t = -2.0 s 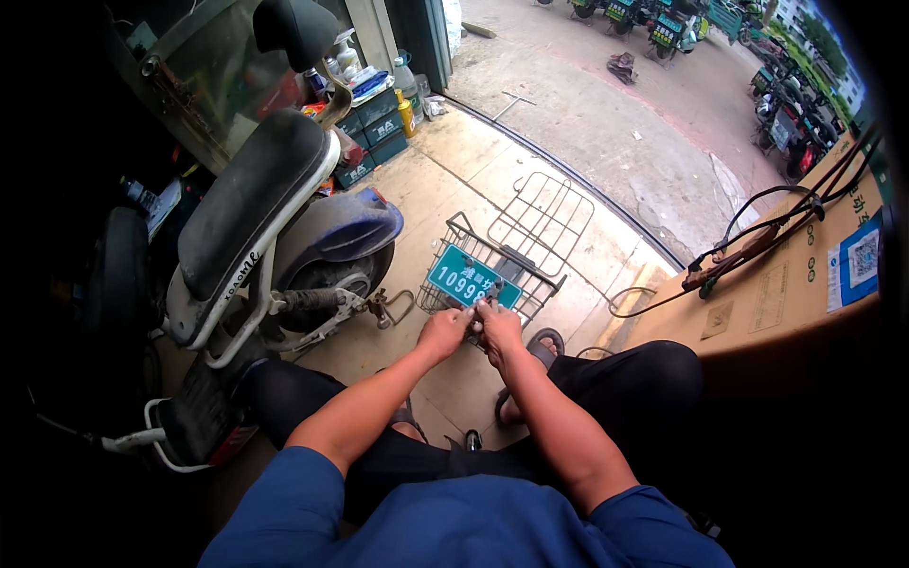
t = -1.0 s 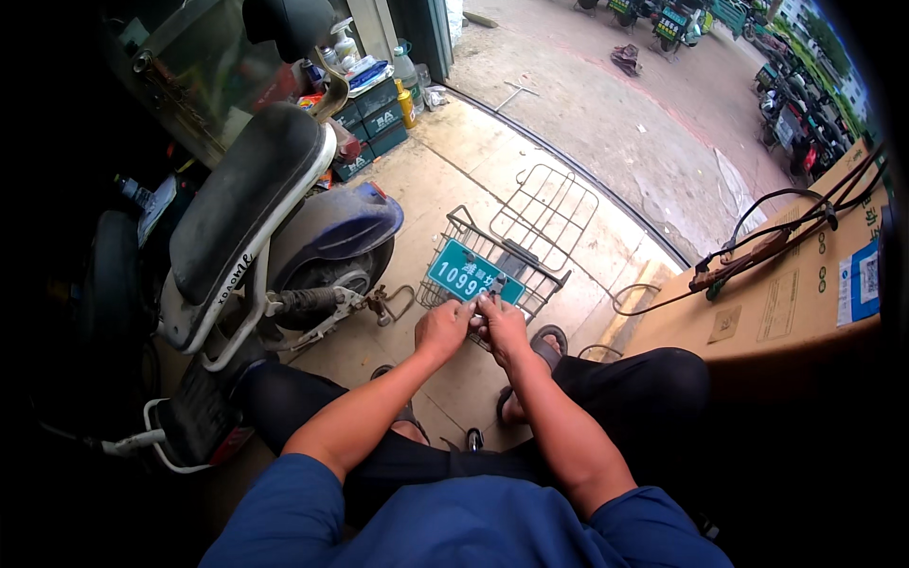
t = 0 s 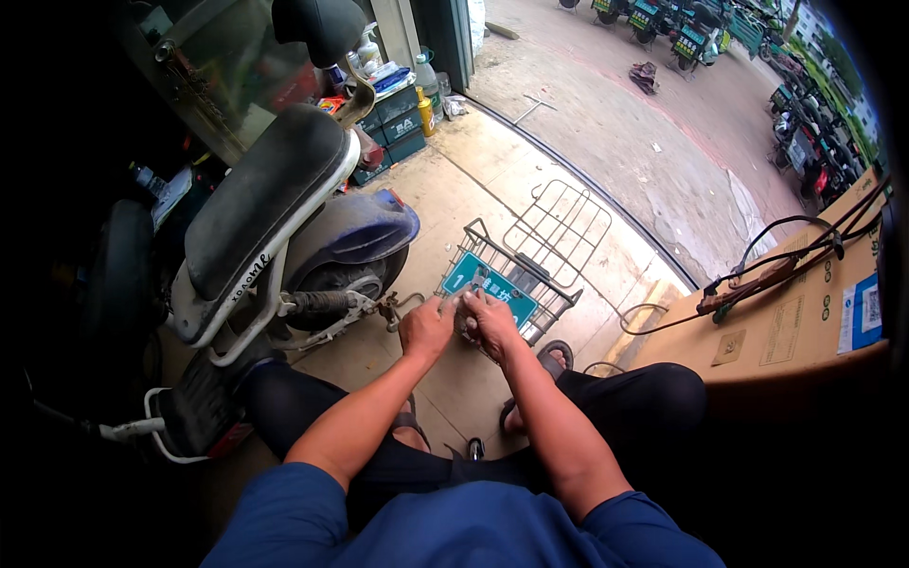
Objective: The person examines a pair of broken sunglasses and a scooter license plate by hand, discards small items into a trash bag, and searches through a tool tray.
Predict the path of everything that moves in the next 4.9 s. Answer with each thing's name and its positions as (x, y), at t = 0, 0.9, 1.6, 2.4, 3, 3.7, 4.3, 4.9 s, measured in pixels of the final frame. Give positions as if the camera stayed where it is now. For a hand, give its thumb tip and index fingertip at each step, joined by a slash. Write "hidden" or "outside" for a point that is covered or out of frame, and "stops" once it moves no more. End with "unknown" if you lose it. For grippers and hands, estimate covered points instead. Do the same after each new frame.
black wire basket with lid: (513, 280) (513, 280) (513, 280) (514, 286) (500, 294) stops
pliers: (474, 297) (476, 292) (473, 303) (549, 288) (569, 289) (509, 346) (509, 335) (508, 317)
left hand: (453, 302)/(441, 313) (458, 298)/(447, 311) (461, 310)/(464, 336) (489, 275)/(487, 262) (446, 254)/(441, 254) (474, 301)/(460, 308) (480, 302)/(468, 310) (483, 301)/(463, 314)
right hand: (468, 294)/(463, 302) (475, 285)/(464, 293) (465, 299)/(461, 308) (539, 293)/(535, 292) (554, 293)/(555, 302) (509, 324)/(498, 328) (509, 321)/(497, 328) (506, 317)/(510, 332)

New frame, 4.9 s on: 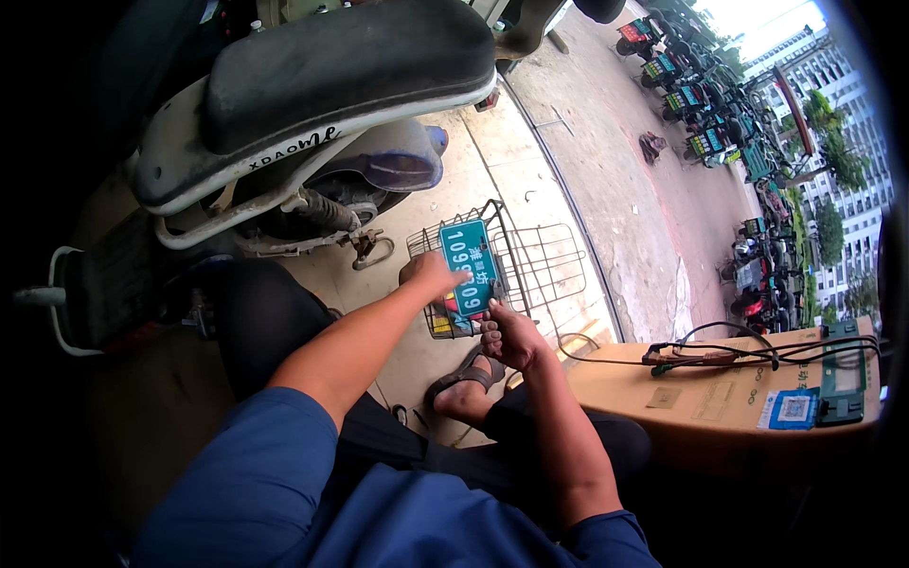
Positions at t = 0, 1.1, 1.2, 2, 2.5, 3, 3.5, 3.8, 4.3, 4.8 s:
right hand: (491, 301)/(492, 317) (499, 303)/(479, 317) (502, 303)/(487, 317) (505, 307)/(496, 321) (491, 314)/(495, 330) (494, 318)/(491, 326) (510, 302)/(491, 322) (504, 303)/(502, 323) (503, 306)/(504, 322) (496, 315)/(504, 334)

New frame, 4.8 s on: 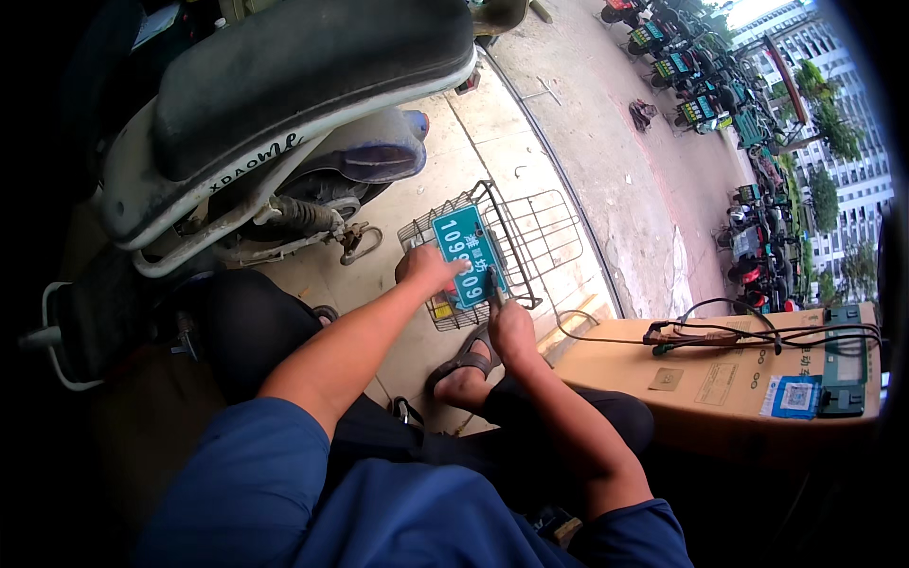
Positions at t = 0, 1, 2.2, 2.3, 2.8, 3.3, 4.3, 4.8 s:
pliers: (497, 293) (506, 287) (498, 303) (495, 305) (484, 304) (478, 271) (478, 257) (473, 255)
left hand: (463, 266)/(439, 278) (465, 266)/(441, 272) (486, 238)/(481, 265) (493, 240)/(487, 269) (440, 243)/(446, 248) (450, 250)/(434, 265) (459, 260)/(438, 271) (460, 262)/(435, 268)
right hand: (492, 303)/(501, 321) (502, 297)/(502, 316) (502, 288)/(484, 312) (497, 290)/(478, 312) (489, 298)/(474, 308) (483, 258)/(467, 267) (471, 257)/(476, 277) (468, 254)/(462, 271)

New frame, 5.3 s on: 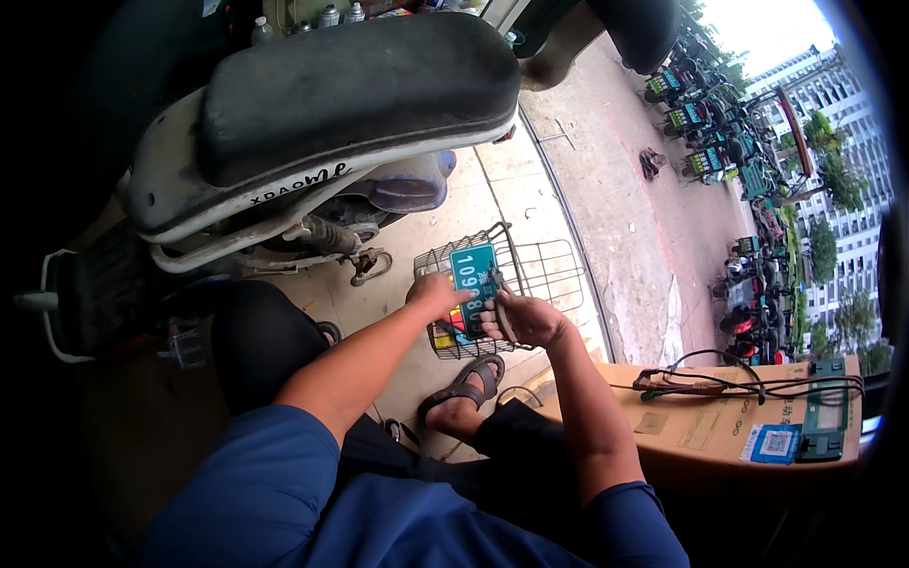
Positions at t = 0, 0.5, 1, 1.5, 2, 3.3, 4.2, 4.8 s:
pliers: (501, 305) (497, 290) (501, 286) (493, 291) (492, 292) (511, 282) (508, 302) (513, 289)
left hand: (473, 295)/(445, 304) (473, 295)/(443, 305) (472, 295)/(446, 307) (473, 294)/(447, 305) (474, 292)/(448, 300) (477, 296)/(451, 306) (492, 235)/(462, 249) (482, 234)/(465, 249)
right hand: (502, 291)/(487, 307) (496, 294)/(497, 310) (499, 292)/(507, 310) (484, 299)/(490, 317) (484, 294)/(491, 311) (508, 289)/(514, 310) (511, 294)/(492, 305) (510, 295)/(509, 312)

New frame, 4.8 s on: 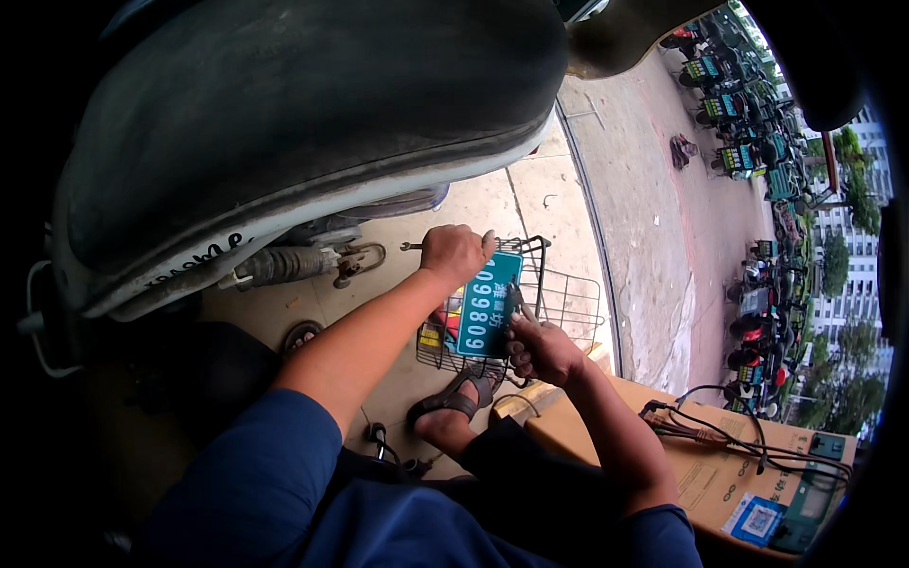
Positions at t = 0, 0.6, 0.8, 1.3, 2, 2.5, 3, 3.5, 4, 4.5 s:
pliers: (520, 310) (520, 309) (516, 314) (506, 313) (516, 328) (522, 308) (515, 309) (523, 329) (519, 309) (545, 302)
right hand: (516, 317)/(513, 336) (511, 318)/(518, 343) (505, 320)/(516, 347) (498, 322)/(500, 342) (517, 317)/(492, 336) (513, 312)/(516, 337) (507, 317)/(519, 341) (520, 316)/(507, 337) (514, 324)/(526, 343) (549, 313)/(560, 325)

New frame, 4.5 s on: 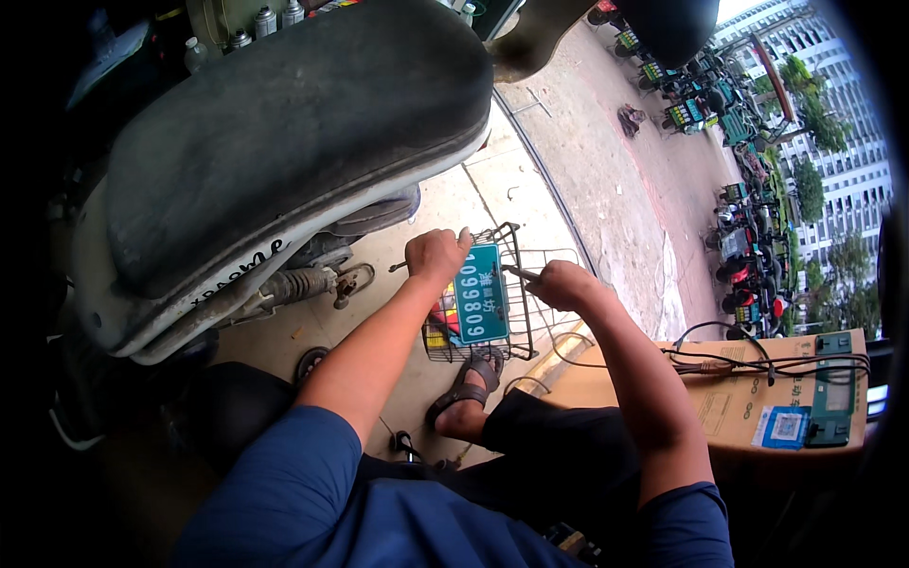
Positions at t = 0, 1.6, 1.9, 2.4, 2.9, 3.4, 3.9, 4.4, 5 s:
teal license plate: (480, 293) (501, 324) (501, 324) (501, 324) (501, 324) (490, 307) stops
black wire basket with lid: (490, 294) (510, 321) (510, 321) (510, 321) (510, 321) (497, 305) stops
pliers: (525, 275) (519, 368) (430, 391) (409, 425) stops
small metal wrench: (401, 266) (463, 340) (418, 397) hidden hidden hidden hidden hidden hidden
small metal bolts and nuts: hidden (456, 294) (456, 285) (494, 305) hidden hidden hidden hidden hidden
left hand: (464, 229)/(447, 248) (452, 269)/(474, 285) (455, 275)/(467, 254) (494, 319)/(518, 281) (435, 282)/(445, 281) (457, 288)/(453, 300) (462, 289)/(443, 301) (461, 290)/(442, 301) (469, 288)/(449, 303)
right hand: (532, 288)/(545, 297) (476, 374)/(470, 371) (431, 415)/(433, 410) (412, 390)/(423, 383) (453, 324)/(503, 296) (453, 324)/(500, 294) (481, 326)/(527, 294) (455, 344)/(517, 305) (463, 340)/(506, 309)

